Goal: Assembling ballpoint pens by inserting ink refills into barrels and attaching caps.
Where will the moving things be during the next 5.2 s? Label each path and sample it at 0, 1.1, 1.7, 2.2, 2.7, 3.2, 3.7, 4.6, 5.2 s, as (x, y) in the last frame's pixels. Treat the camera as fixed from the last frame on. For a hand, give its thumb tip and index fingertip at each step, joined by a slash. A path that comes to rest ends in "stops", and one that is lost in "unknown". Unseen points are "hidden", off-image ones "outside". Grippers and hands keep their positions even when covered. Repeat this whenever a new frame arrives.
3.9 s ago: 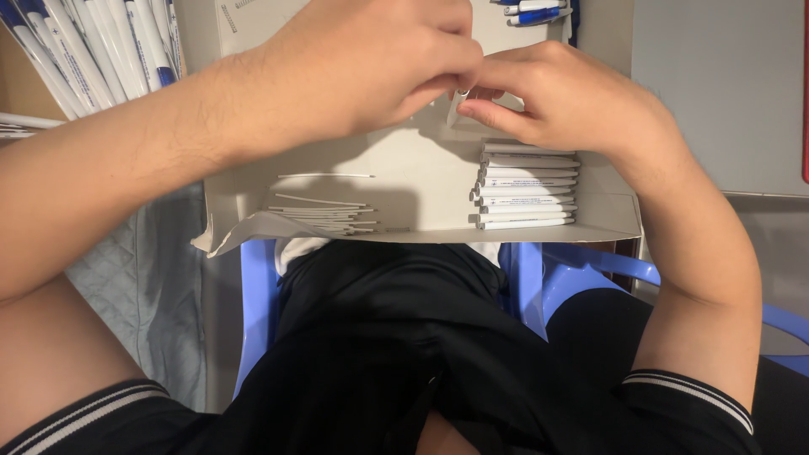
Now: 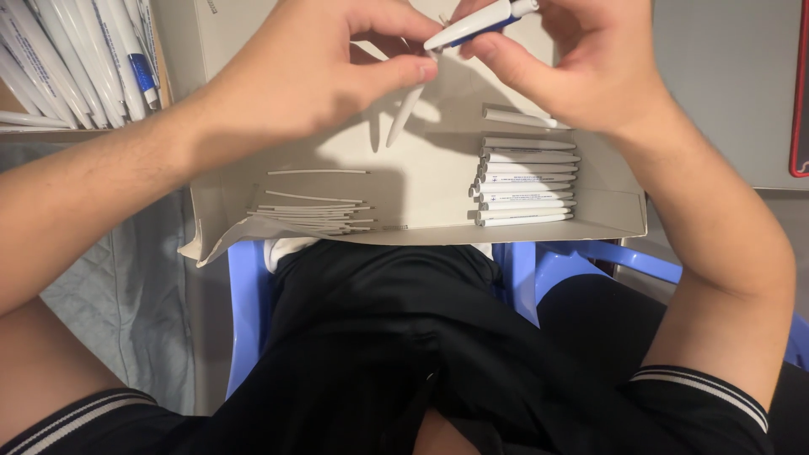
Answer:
white pen barrel: (410, 101) (407, 96) (419, 102) (419, 94) (423, 87) (422, 91) (417, 77) (418, 65) (410, 86)
blue pen cap with white clip: (487, 21) (483, 13) (486, 20) (486, 17) (492, 10) (488, 17) (501, 12) (506, 18) (510, 22)
left hand: (433, 60)/(466, 61) (439, 72)/(444, 72) (453, 73)/(449, 47) (453, 59)/(443, 31) (453, 58)/(447, 27) (456, 61)/(440, 34) (453, 45)/(448, 14) (442, 37)/outside (450, 64)/(439, 19)
right hand: (470, 31)/(476, 33) (479, 32)/(473, 7) (482, 40)/(470, 18) (488, 38)/(472, 2) (495, 31)/(491, 1) (487, 40)/(472, 1) (507, 39)/(482, 10) unknown

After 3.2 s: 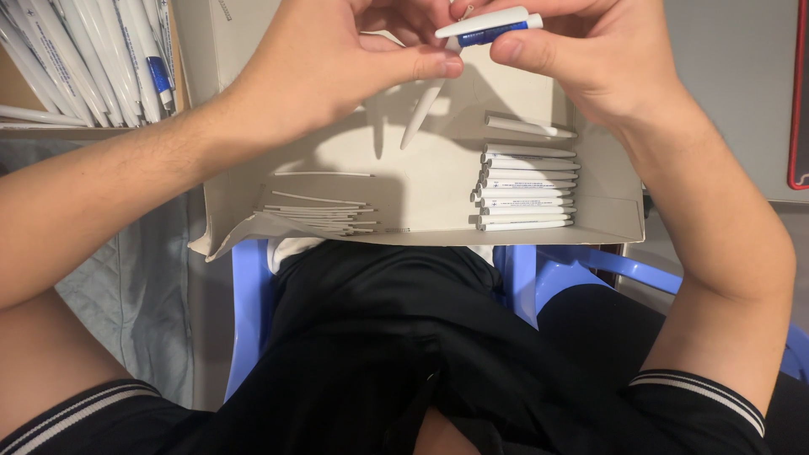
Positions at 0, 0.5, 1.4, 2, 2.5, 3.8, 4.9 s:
white pen barrel: (427, 96) (423, 82) (424, 71) (416, 91) (426, 83) (401, 91) (394, 102)
blue pen cap with white clip: (492, 28) (504, 24) (508, 29) (511, 32) (508, 38) (477, 85) (464, 101)
left hand: (460, 68)/(445, 43) (458, 53)/(453, 24) (448, 45)/(466, 7) (455, 71)/(444, 28) (455, 81)/(444, 39) (447, 107)/(440, 88) (387, 116)/(421, 86)
right hand: (490, 50)/(477, 13) (509, 48)/(486, 21) unknown

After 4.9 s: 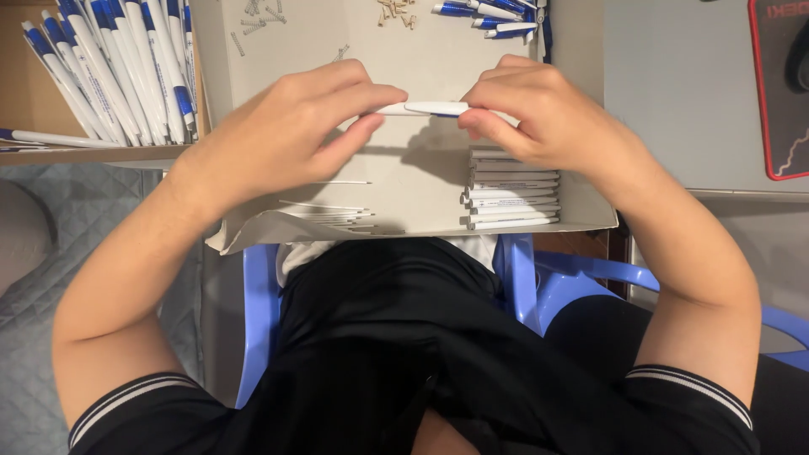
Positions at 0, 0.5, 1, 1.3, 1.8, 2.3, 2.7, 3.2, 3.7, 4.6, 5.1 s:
left hand: (374, 121)/(402, 96) (366, 115)/(381, 106) (361, 108)/(374, 106) (363, 109)/(376, 108) (366, 114)/(379, 112) (367, 115)/(377, 115) (367, 115)/(376, 118) (368, 116)/(375, 119) (368, 115)/(375, 121) (370, 117)/(375, 124) (371, 118)/(373, 128)
right hand: (462, 114)/(468, 127) (460, 114)/(457, 113) (466, 114)/(463, 86) (467, 104)/(473, 98) (479, 97)/(478, 105) (480, 99)/(481, 105) (477, 105)/(476, 94) (481, 101)/(482, 107) (477, 116)/(478, 100) (477, 114)/(479, 103) (476, 101)/(481, 124)

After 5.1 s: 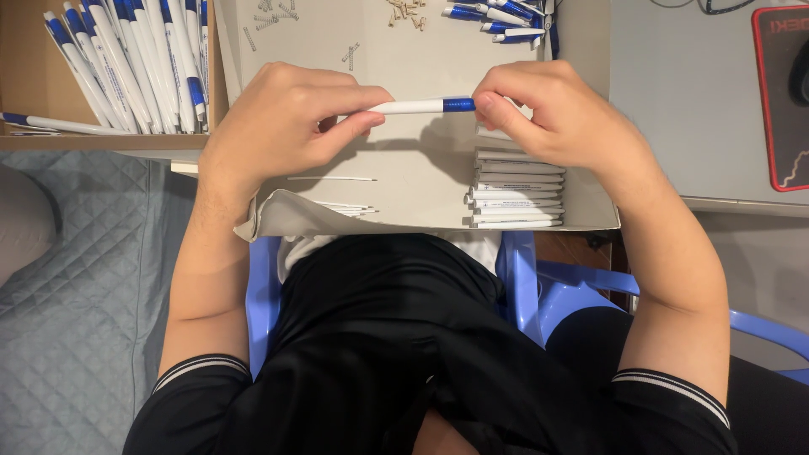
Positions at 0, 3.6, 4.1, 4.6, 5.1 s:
thin white ink refill: (331, 177) (350, 177) (356, 153) (313, 137) (295, 159)
left hand: (379, 111)/(380, 123) (326, 166)/(315, 163) (330, 151)/(321, 145) (274, 130)/(255, 138) (245, 138)/(250, 163)
right hand: (483, 99)/(487, 123) (633, 165)/(637, 204) (501, 91)/(493, 107) (494, 97)/(473, 116) (493, 100)/(467, 123)

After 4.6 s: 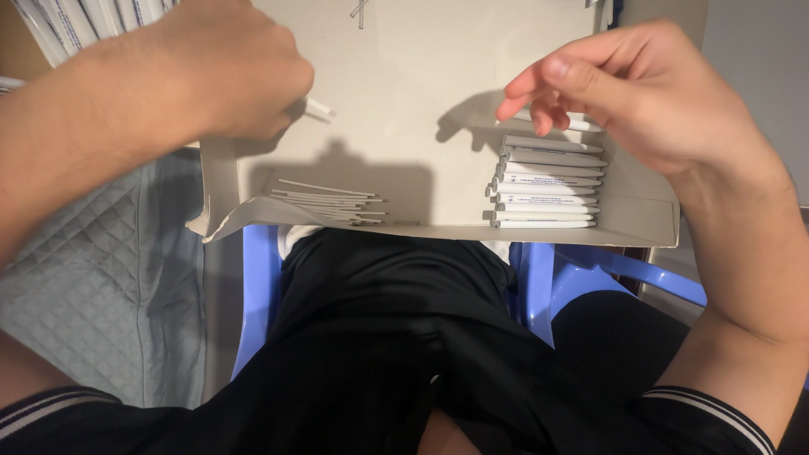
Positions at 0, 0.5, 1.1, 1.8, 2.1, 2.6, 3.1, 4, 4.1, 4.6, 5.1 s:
thin white ink refill: (313, 107) (293, 130) (303, 127) (439, 10) (460, 9) (468, 97) (477, 108) (476, 113) (475, 112) (483, 122) (420, 68)
small metal spring: hidden hidden hidden (504, 68) (523, 65) (527, 82) (520, 106) (521, 111) (517, 110) (500, 120) (450, 63)
left hand: (267, 95)/(246, 103) (235, 102)/(243, 130) (266, 110)/(255, 124) (502, 56)/(504, 67) (521, 55)/(513, 71) (462, 96)/(462, 143) (470, 109)/(463, 150) (468, 114)/(458, 151) (466, 114)/(461, 151) (489, 125)/(449, 149) (432, 72)/(427, 74)
right hand: (543, 69)/(513, 91) (542, 73)/(504, 100) (517, 115)/(526, 116) (500, 110)/(487, 101) (524, 77)/(518, 102) (542, 81)/(546, 109) (538, 100)/(550, 129) (537, 104)/(548, 132) (532, 106)/(544, 131) (505, 124)/(507, 136) (529, 110)/(545, 103)

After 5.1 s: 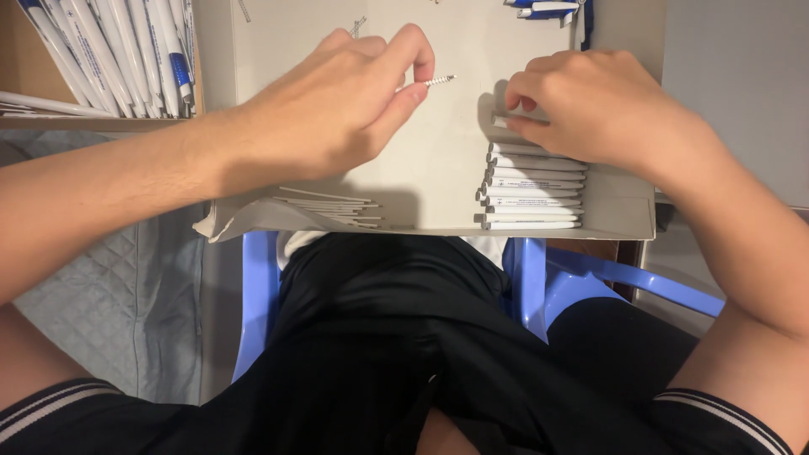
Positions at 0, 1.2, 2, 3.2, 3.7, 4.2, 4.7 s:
thin white ink refill: (411, 86) (435, 103) (468, 66) hidden hidden hidden hidden
white pen barrel: (533, 126) (478, 118) (458, 106) (472, 116) (471, 124) stops
left hand: (421, 89)/(417, 91) (412, 108)/(410, 100) (483, 55)/outside unknown
right hand: (512, 123)/(527, 117) (471, 124)/(466, 108) (465, 100)/(451, 85) (466, 122)/(471, 124) (460, 144)/(456, 132) stops

